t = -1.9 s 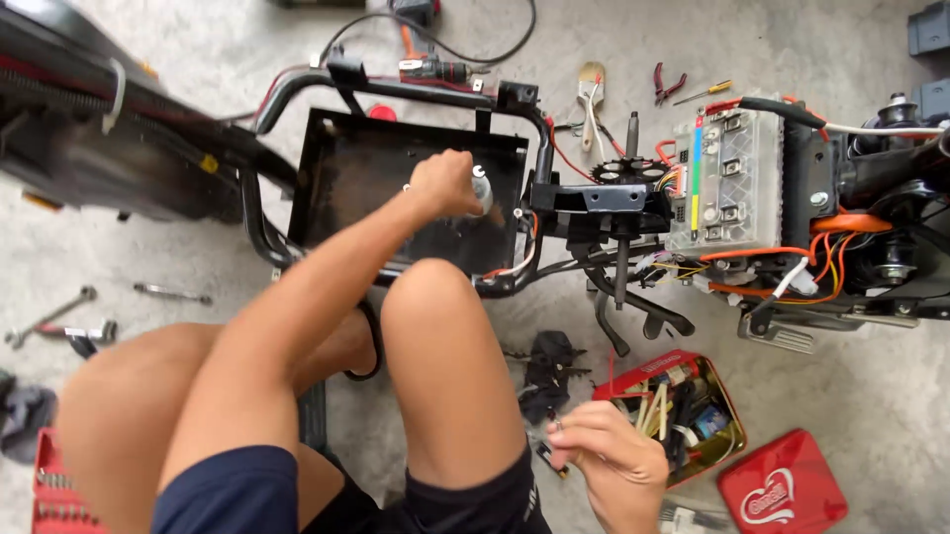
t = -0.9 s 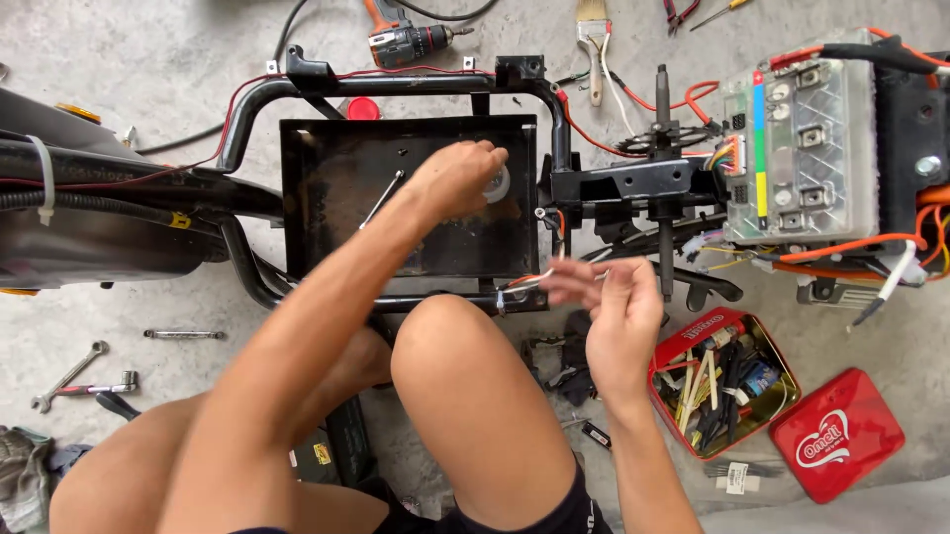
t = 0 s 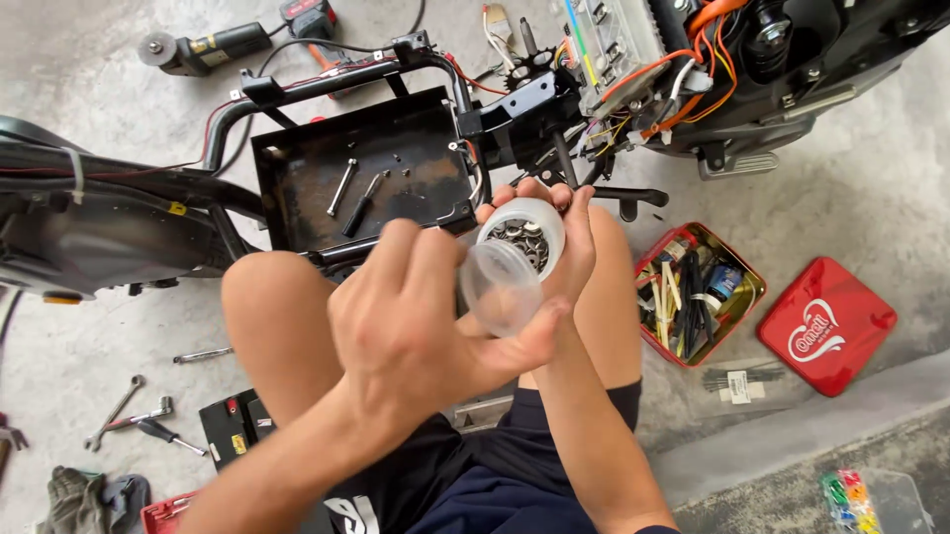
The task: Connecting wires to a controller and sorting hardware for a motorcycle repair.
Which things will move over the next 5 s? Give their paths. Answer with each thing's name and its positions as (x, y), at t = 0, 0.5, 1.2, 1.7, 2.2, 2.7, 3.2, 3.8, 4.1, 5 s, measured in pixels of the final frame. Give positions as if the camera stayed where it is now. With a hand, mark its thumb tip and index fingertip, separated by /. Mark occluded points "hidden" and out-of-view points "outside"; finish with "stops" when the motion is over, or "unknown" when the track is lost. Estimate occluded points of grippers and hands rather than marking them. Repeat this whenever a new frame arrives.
translucent white plastic jar: (522, 240) (520, 288) (500, 299) (495, 297) (485, 296) (460, 285) (444, 308) (450, 311) (455, 299) (382, 342)
clear round plastic lid: (500, 286) (281, 403) (299, 418) (304, 402) (318, 354) hidden hidden hidden hidden hidden
short silver bolt: hidden hidden hidden hidden hidden (493, 226) (477, 257) (492, 262) (497, 257) hidden
left hand: (532, 299)/(456, 256) (301, 397)/(258, 402) (316, 413)/(279, 409) (319, 317)/(282, 289) (462, 323)/(470, 287) (448, 297)/(453, 286) (433, 308)/(441, 282) (443, 310)/(447, 279) (439, 296)/(447, 268) (398, 346)/(345, 303)
right hand: (587, 186)/(554, 205) (549, 192)/(527, 215) (519, 190)/(494, 215) (512, 193)/(488, 217) (526, 193)/(497, 218) (513, 206)/(483, 233) (492, 238)/(466, 259) (507, 243)/(481, 263) (514, 239)/(486, 257) (395, 171)/(393, 169)

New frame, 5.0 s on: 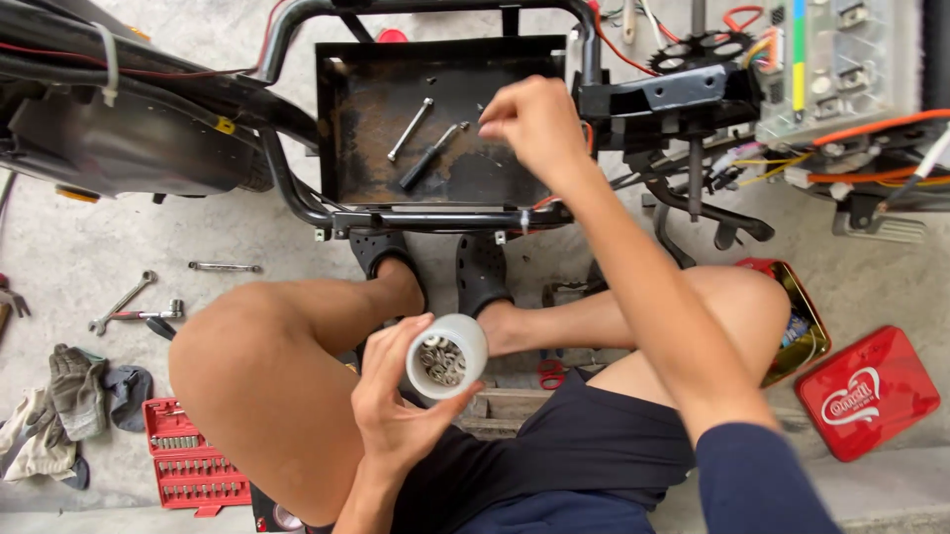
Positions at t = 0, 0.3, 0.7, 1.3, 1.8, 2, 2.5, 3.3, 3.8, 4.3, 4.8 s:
translucent white plastic jar: (447, 356) (397, 308) (407, 203) (508, 206) (507, 200) (524, 196) (528, 187) (583, 207) (524, 59) (526, 87) (549, 93)
handful of metal washers: hidden hidden hidden (497, 252) (504, 253) (508, 254) (518, 261) (549, 278) (570, 297) (617, 221) (620, 222)
left hand: (474, 381)/(423, 322) (470, 371)/(417, 307) (450, 305)/(404, 236) (452, 297)/(467, 234) (446, 300)/(440, 243) (449, 293)/(456, 244) (458, 288)/(459, 243) (478, 290)/(457, 245) (469, 166)/(434, 109) (490, 173)/(491, 120) (526, 132)/(519, 118)
right hand: (492, 130)/(491, 126) (521, 119)/(517, 110) (548, 140)/(549, 143) (527, 212)/(495, 225) (550, 205)/(484, 178) (549, 206)/(497, 185) (548, 206)/(511, 183) (576, 225)/(546, 186) (585, 252)/(549, 232) (627, 181)/(587, 165) (626, 183)/(590, 166)

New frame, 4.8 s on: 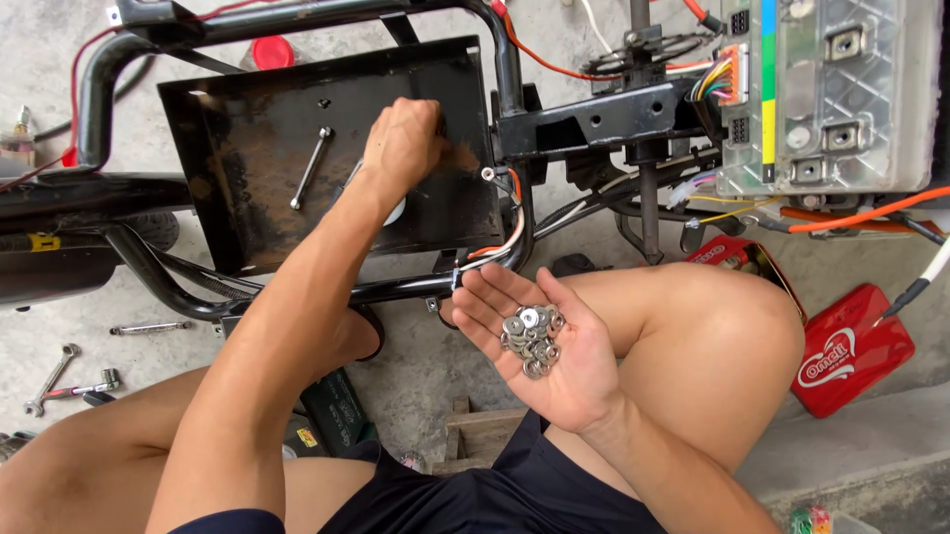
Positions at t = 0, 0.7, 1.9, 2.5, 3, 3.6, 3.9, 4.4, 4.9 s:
handful of metal washers: (533, 338) (537, 334) (530, 366) (522, 367) (515, 365) (507, 367) (508, 369) (514, 367) (516, 369)
short silver bolt: (423, 131) (423, 123) hidden hidden (492, 370) (443, 389) (461, 386) (499, 392) (479, 393)
left hand: (441, 147)/(428, 131) (415, 130)/(415, 115) (492, 371)/(513, 351) (477, 372)/(531, 340) (480, 377)/(495, 353) (444, 402)/(425, 369) (456, 394)/(442, 372) (491, 388)/(492, 364) (504, 391)/(504, 363)
right hand: (543, 271)/(486, 268) (552, 265)/(493, 264) (539, 290)/(455, 282) (524, 286)/(440, 290) (517, 290)/(430, 292) (514, 290)/(431, 298) (515, 290)/(433, 300) (524, 289)/(433, 293) (527, 296)/(431, 296)

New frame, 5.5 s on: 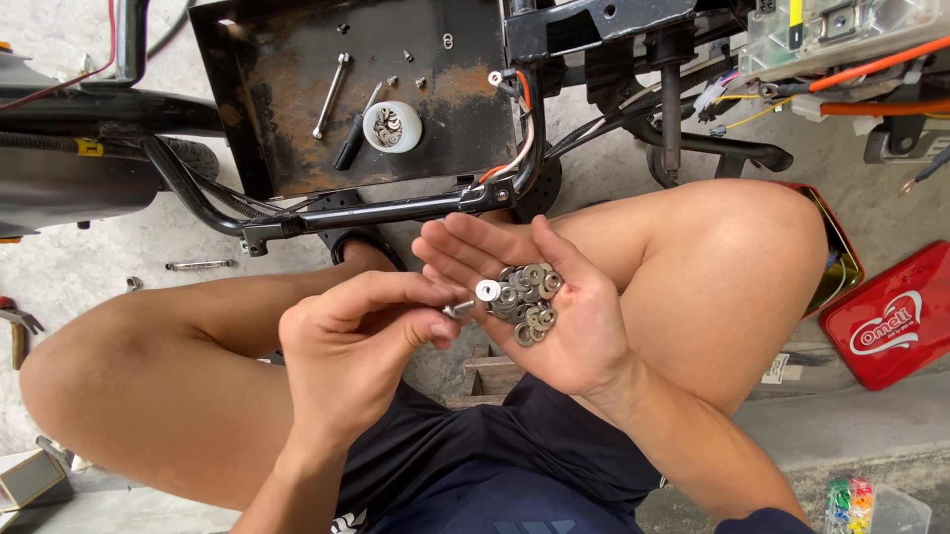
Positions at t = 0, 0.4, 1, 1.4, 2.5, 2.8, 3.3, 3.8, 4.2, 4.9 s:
short silver bolt: (457, 309) (476, 341) (466, 275) (469, 254) (476, 263) (464, 255) stops
left hand: (442, 311)/(441, 289) (467, 334)/(459, 321) (467, 285)/(458, 252) (551, 374)/(549, 317) (545, 394)/(534, 339) (504, 358)/(481, 291) (516, 386)/(493, 321) (540, 415)/(554, 361) (501, 376)/(478, 313) (529, 402)/(534, 349)
right hand: (540, 217)/(449, 219) (552, 217)/(464, 218) (552, 217)/(459, 204) (552, 216)/(462, 193) (550, 222)/(466, 191) (545, 224)/(455, 189) stops

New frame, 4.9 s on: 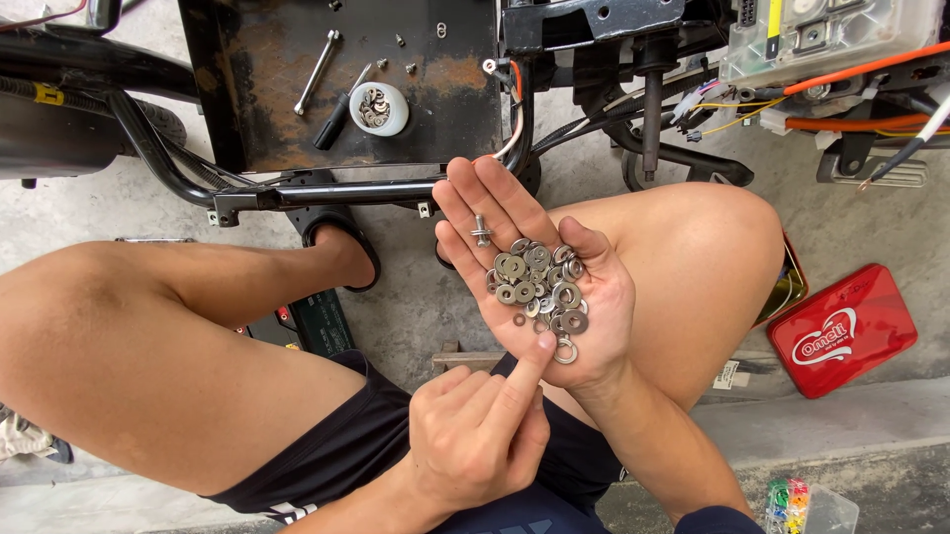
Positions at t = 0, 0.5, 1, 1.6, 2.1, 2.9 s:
handful of metal washers: (540, 289) (539, 294) (535, 293) (664, 251) (670, 153) (706, 242)
short silver bolt: (481, 231) (478, 239) (444, 282) hidden hidden hidden
left hand: (528, 388)/(543, 333) (514, 331)/(495, 309) (498, 339)/(489, 329) (291, 265)/(290, 265) (390, 264)/(391, 263) (373, 160)/(374, 161)
right hand: (564, 218)/(482, 162) (565, 224)/(478, 168) (555, 224)/(474, 169) (689, 198)/(687, 146) (677, 109)/(687, 57) (725, 177)/(754, 157)

